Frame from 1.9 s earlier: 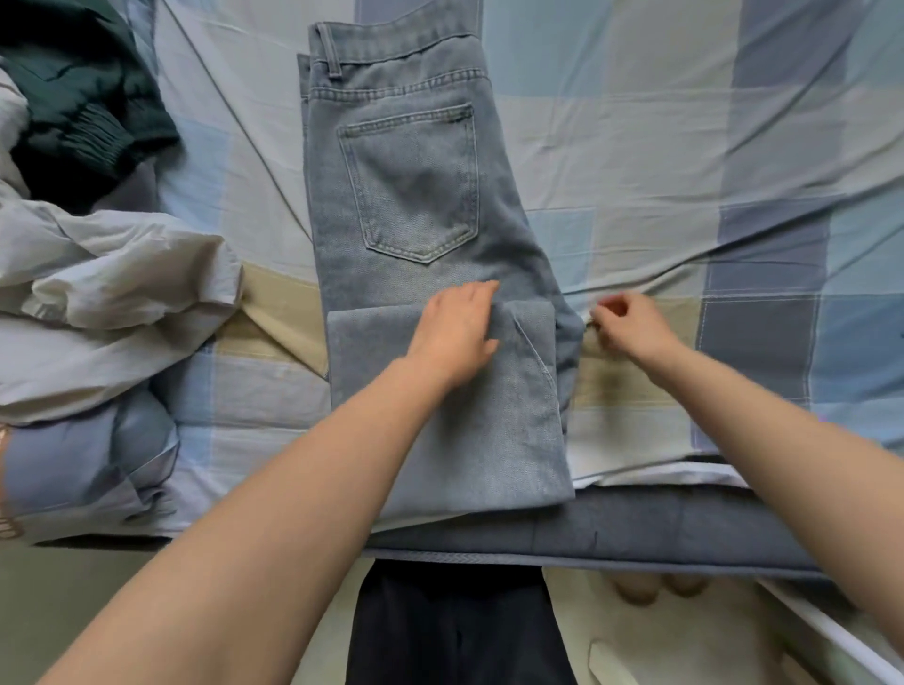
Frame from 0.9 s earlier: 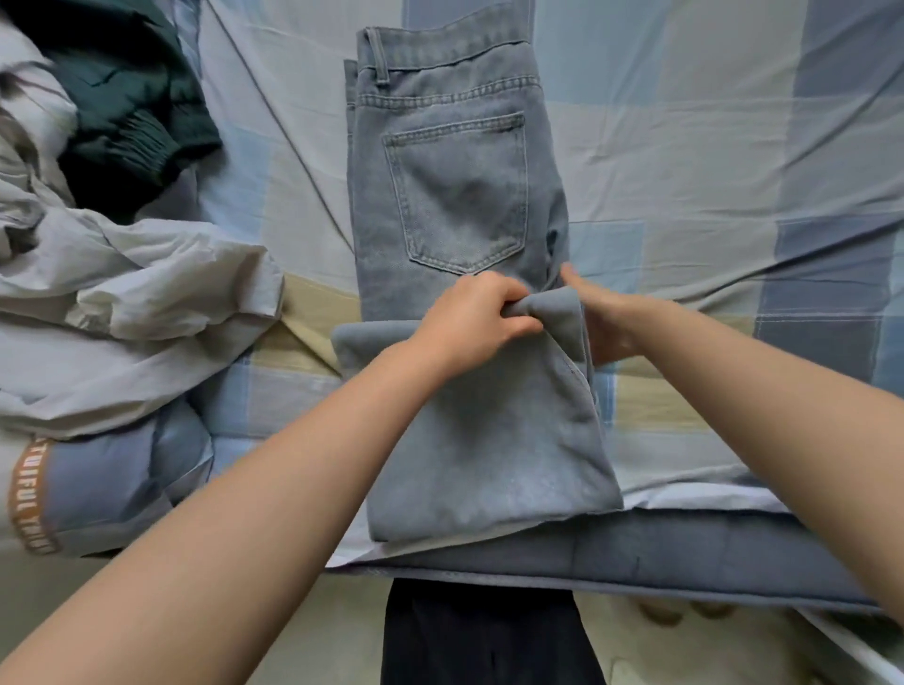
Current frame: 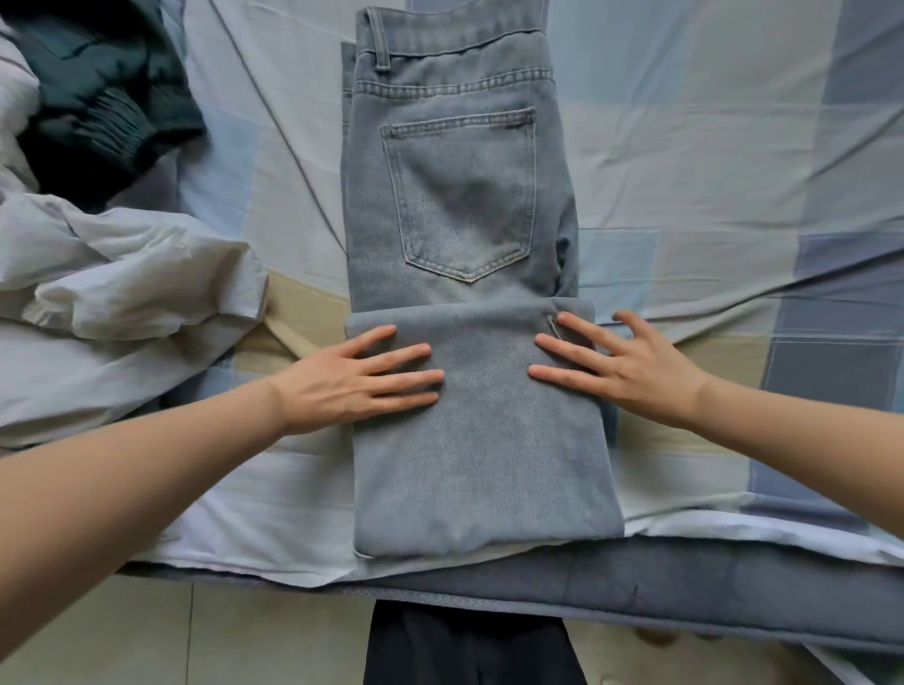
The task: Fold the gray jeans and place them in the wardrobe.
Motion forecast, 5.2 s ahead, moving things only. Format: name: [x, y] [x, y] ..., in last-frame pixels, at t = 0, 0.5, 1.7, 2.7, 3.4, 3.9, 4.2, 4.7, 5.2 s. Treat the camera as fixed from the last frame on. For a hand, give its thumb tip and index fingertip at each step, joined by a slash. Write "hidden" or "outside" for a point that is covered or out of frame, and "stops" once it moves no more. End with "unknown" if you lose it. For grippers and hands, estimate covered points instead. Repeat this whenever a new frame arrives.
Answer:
gray jeans: [469, 297] [469, 297] [471, 390] [604, 664] hidden hidden hidden hidden hidden
left hand: [382, 387]/[432, 380] [378, 406]/[430, 391] [390, 465]/[351, 406] [434, 625]/[405, 554] unknown
right hand: [597, 358]/[539, 358] [573, 378]/[526, 370] [588, 388]/[620, 330] [801, 587]/[817, 491] unknown

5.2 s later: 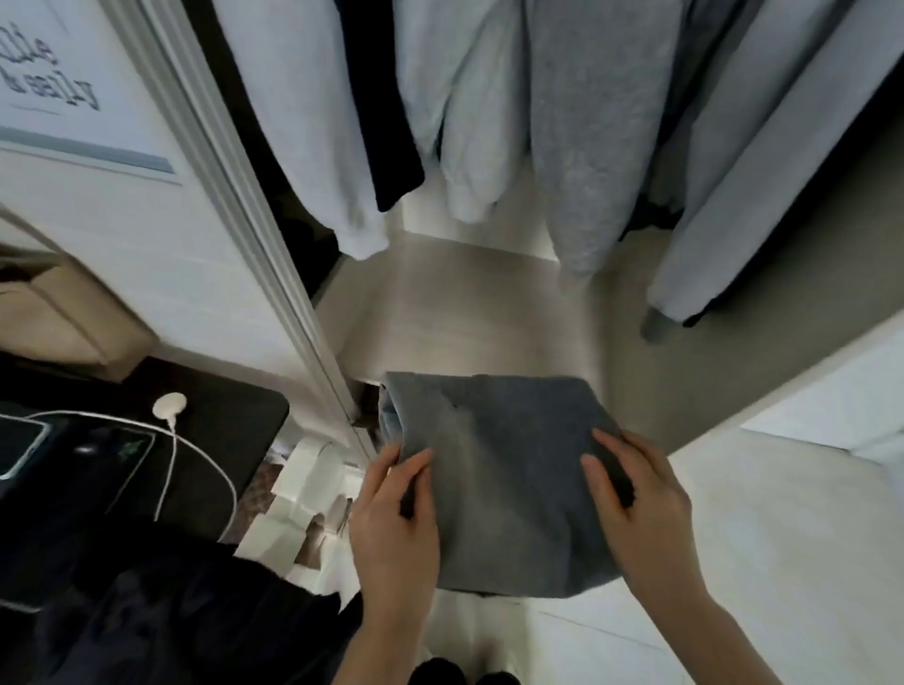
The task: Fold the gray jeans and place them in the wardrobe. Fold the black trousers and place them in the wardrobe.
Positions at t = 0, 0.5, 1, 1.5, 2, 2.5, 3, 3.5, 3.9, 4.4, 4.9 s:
gray jeans: [501, 483] [539, 331] [537, 349] [556, 349] [552, 360] [552, 360] [552, 360] [552, 360] hidden hidden hidden
black trousers: [184, 619] [184, 619] [184, 619] [184, 619] [184, 619] [184, 619] [184, 619] [184, 619] [212, 669] outside outside
left hand: [426, 470]/[437, 452] [480, 331]/[488, 328] [487, 406]/[494, 368] [508, 405]/[520, 374] [494, 411]/[505, 379] [449, 451]/[448, 420] [313, 619]/[319, 568] outside outside outside unknown
right hand: [584, 453]/[594, 437] [610, 349]/[610, 331] [574, 441]/[561, 395] [593, 411]/[585, 387] [579, 431]/[582, 389] [499, 428]/[490, 388] [327, 543]/[297, 500] [151, 607]/[172, 553] [105, 644]/[156, 576] outside outside

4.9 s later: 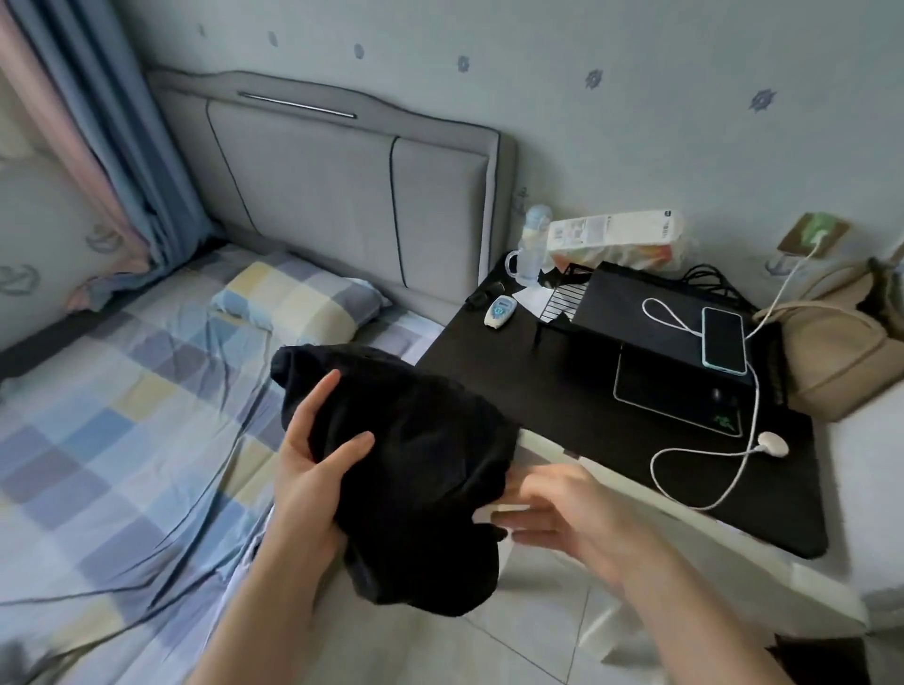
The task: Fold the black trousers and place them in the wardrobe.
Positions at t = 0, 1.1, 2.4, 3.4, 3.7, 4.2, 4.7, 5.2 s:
black trousers: [410, 473] outside [182, 408] [46, 516] [47, 528] outside outside outside
left hand: [373, 439]/[338, 372] outside [49, 552]/[110, 505] outside outside outside outside outside
right hand: [510, 493]/[490, 496] outside [15, 249]/outside [203, 376]/[158, 375] [214, 385]/[202, 365] [88, 327]/[105, 301] [43, 292]/[73, 293] outside

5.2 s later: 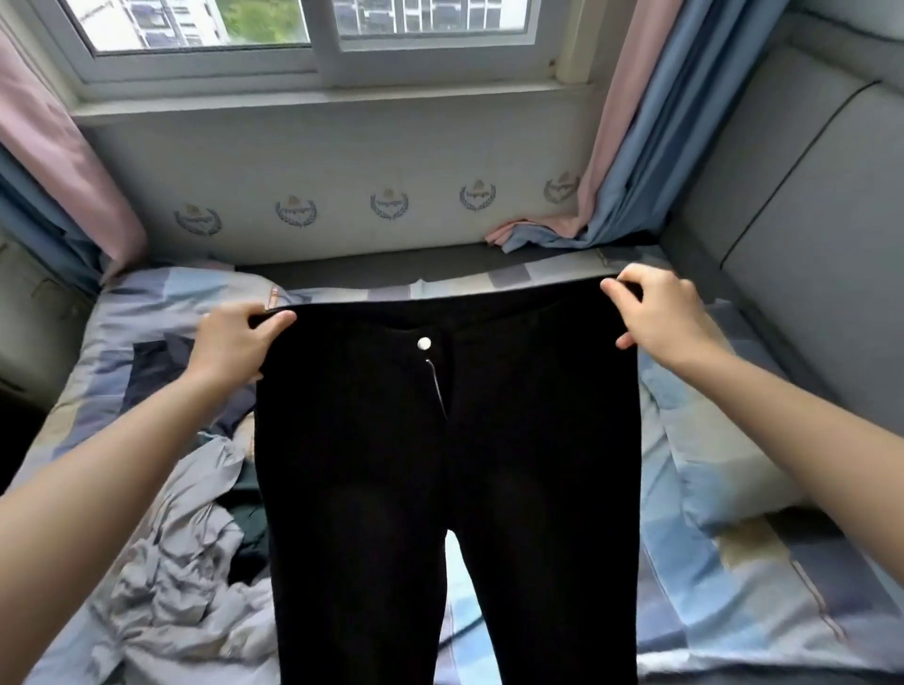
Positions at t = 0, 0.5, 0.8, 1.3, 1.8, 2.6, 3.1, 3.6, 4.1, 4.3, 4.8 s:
black trousers: [449, 494] [448, 491] [441, 458] [436, 487] [441, 505] [419, 523] [406, 527] [388, 514] [390, 515] [388, 524] [386, 549]
left hand: [290, 310]/[277, 330] [346, 427]/[337, 442] [344, 360]/[333, 378] [392, 430]/[380, 411] [440, 504]/[440, 483] [432, 484]/[427, 494] [383, 538]/[383, 540] [336, 535]/[337, 538] [333, 541]/[338, 540] [338, 540]/[339, 540] [329, 578]/[330, 585]
right hand: [606, 278]/[614, 297] [536, 402]/[534, 411] [511, 337]/[509, 347] [478, 408]/[480, 385] [519, 473]/[532, 471] [438, 519]/[423, 496] [376, 469]/[347, 462] [348, 437]/[341, 434] [352, 447]/[334, 434] [431, 457]/[434, 457] [446, 503]/[444, 508]

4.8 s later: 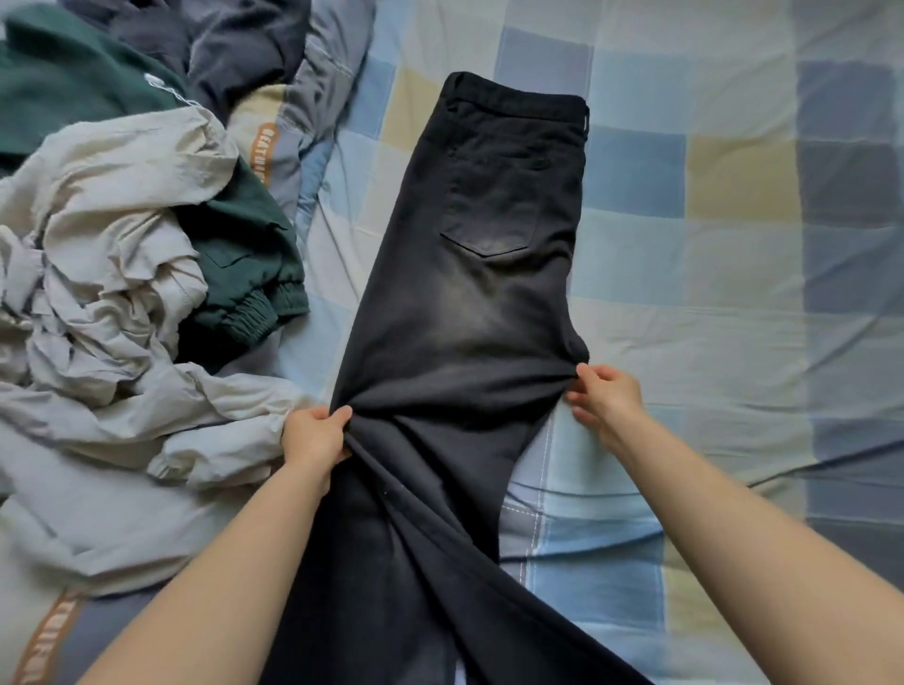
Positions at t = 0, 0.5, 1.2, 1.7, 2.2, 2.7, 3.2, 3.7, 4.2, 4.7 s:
black trousers: [445, 395] [438, 435] [417, 462] [413, 472] [416, 498] [418, 523] [405, 598] [396, 621] [454, 418] [448, 426]
left hand: [346, 411]/[345, 423] [367, 538]/[373, 558] outside outside outside outside outside outside [314, 633]/[315, 615] outside/[304, 679]
right hand: [579, 366]/[575, 372] [492, 667]/[513, 667] outside outside outside outside outside outside [491, 647]/[496, 648] outside

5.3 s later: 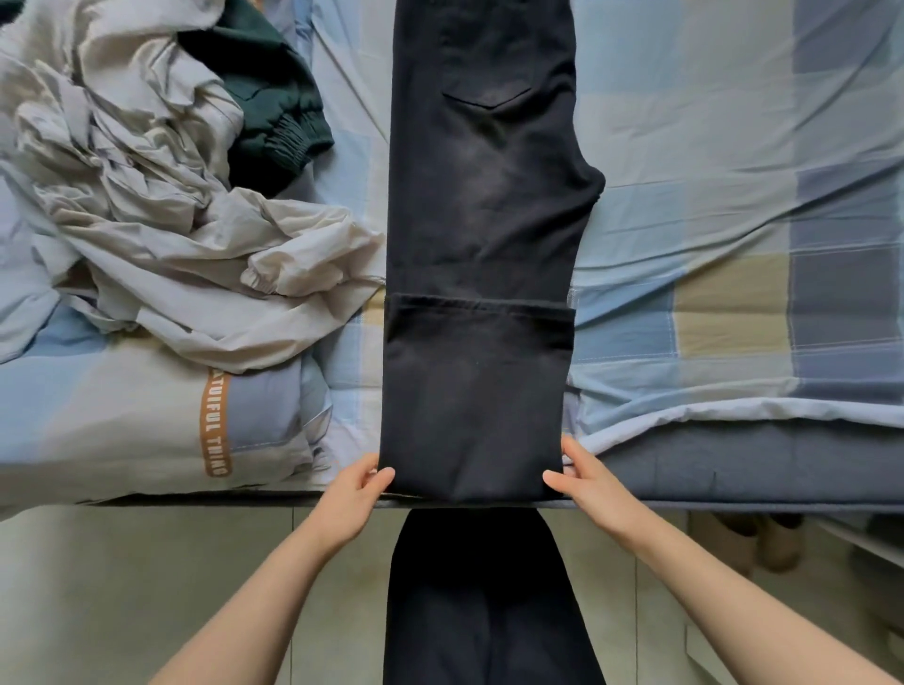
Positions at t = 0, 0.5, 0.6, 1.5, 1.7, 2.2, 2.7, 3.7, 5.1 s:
black trousers: [480, 254] [493, 278] [493, 275] [510, 305] [499, 253] [488, 239] [485, 321] [496, 312] [487, 309]
left hand: [394, 473]/[396, 477] [406, 525]/[405, 466] [411, 538]/[421, 483] [416, 540]/[413, 524] [418, 296]/[426, 312] [438, 352]/[434, 349] [426, 496]/[429, 488] [536, 416]/[519, 391] [491, 329]/[503, 297]
right hand: [548, 479]/[531, 454] [566, 511]/[585, 442] [574, 547]/[570, 465] [618, 477]/[632, 486] [610, 284]/[603, 314] [553, 342]/[548, 341] [565, 470]/[565, 475] [589, 395]/[593, 377] [603, 339]/[565, 326]

